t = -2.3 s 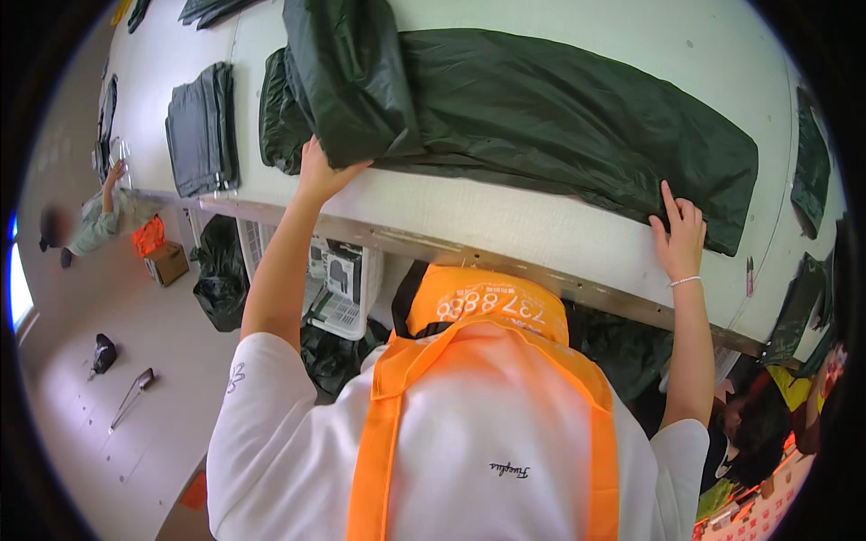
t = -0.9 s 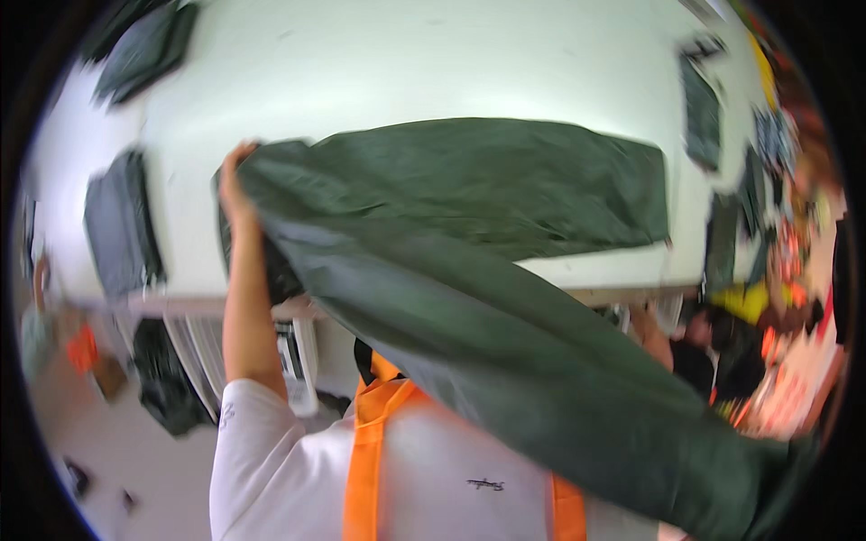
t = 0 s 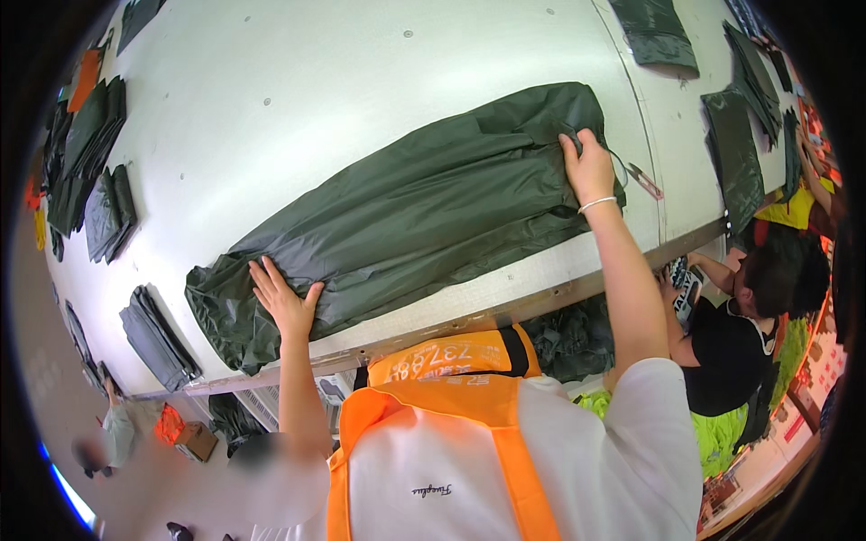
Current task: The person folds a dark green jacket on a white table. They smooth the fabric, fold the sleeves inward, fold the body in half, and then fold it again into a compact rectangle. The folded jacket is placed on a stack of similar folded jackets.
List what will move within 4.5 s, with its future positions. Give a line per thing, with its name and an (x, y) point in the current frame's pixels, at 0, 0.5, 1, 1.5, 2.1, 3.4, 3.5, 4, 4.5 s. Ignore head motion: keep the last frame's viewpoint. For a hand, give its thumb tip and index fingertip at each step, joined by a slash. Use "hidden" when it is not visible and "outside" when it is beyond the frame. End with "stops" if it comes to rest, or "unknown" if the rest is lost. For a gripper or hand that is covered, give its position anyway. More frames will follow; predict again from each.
dark green rain trousers: (413, 216) (407, 225) (357, 245) (304, 284) (303, 277) (257, 313) (264, 313) (274, 319) (239, 314)
folded dark green jacket: (103, 212) (103, 212) (103, 212) (103, 212) (103, 212) (103, 212) (103, 212) (118, 233) (303, 269)
left hand: (320, 281)/(265, 257) (290, 279)/(245, 253) (468, 224)/(464, 186) (341, 223)/(351, 220) (322, 233)/(341, 231) (317, 304)/(278, 258) (321, 307)/(285, 258) (321, 311)/(293, 261) (295, 281)/(288, 253)
right hand: (563, 137)/(577, 144) (567, 166)/(605, 140) (512, 201)/(523, 188) (346, 291)/(347, 245) (370, 185)/(370, 158) (145, 213)/(155, 215) (125, 191)/(132, 198) (127, 216)/(130, 209) (399, 271)/(402, 242)

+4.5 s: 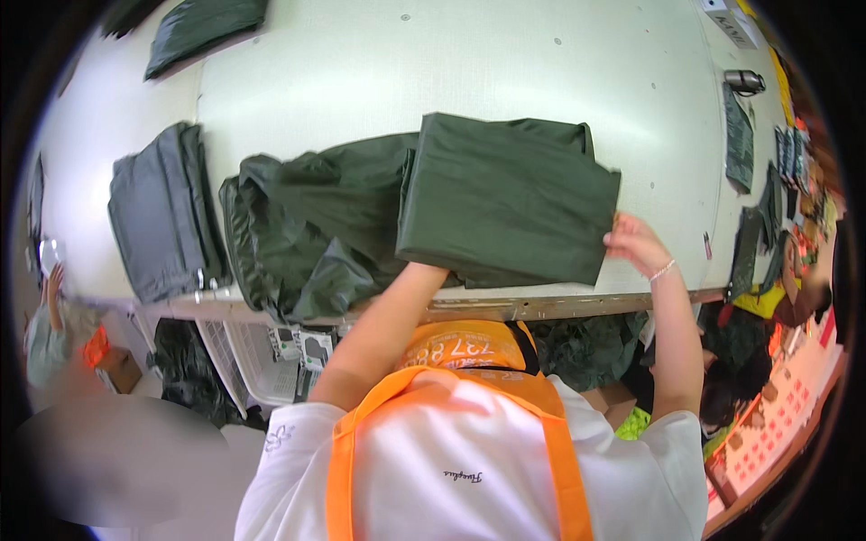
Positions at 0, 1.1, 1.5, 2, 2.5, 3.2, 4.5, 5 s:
dark green rain trousers: (359, 216) (352, 230) (349, 239) (486, 194) (519, 247) (508, 252) (367, 154) (345, 157)
folded dark green jacket: (507, 200) (484, 218) (489, 216) hidden hidden hidden hidden hidden
left hand: (495, 208)/(488, 176) (283, 322)/(281, 317) (278, 269)/(263, 256) (505, 265)/(514, 256) (476, 307)/(468, 271) (503, 314)/(419, 295) (415, 239)/(400, 211) (220, 214)/(187, 202)
right hand: (608, 243)/(599, 222) (512, 230)/(507, 185) (497, 226)/(489, 185) (609, 130)/(585, 115) (578, 253)/(580, 232) (546, 246)/(586, 202) (352, 246)/(369, 175) (372, 215)/(357, 156)

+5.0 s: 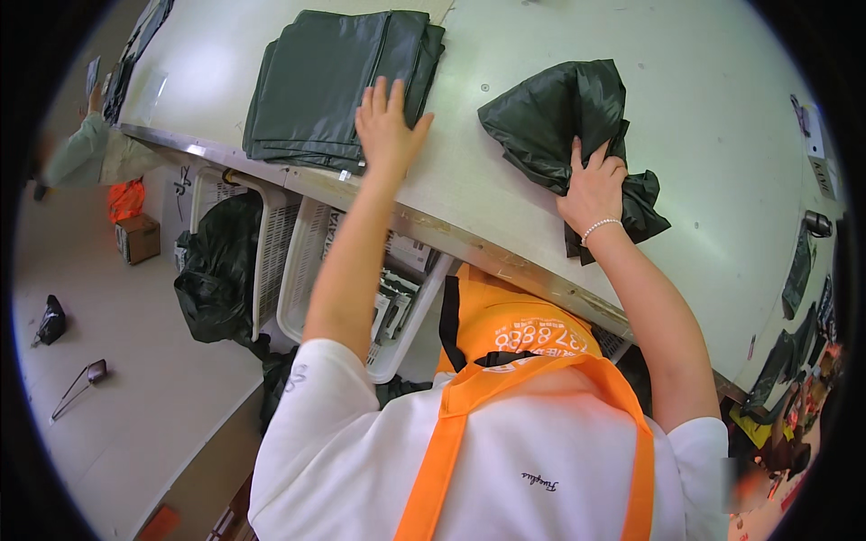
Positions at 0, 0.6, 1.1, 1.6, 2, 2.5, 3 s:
dark green rain trousers: (568, 135) (711, 282) (690, 331) (623, 267) (647, 252) (655, 288) (649, 304)
dark green zippered pouch: (338, 88) (587, 155) (636, 189) (662, 194) (686, 189) (657, 221) (727, 263)
left hand: (423, 113)/(399, 82) (604, 260)/(615, 242) (614, 228)/(615, 221) (587, 206)/(594, 196) (600, 218)/(589, 220) (690, 268)/(689, 242) (675, 315)/(718, 296)
right hand: (564, 191)/(579, 139) (698, 302)/(712, 294) (664, 366)/(680, 349) (622, 305)/(633, 268) (646, 288)/(656, 267) (634, 291)/(639, 280) (684, 265)/(697, 245)

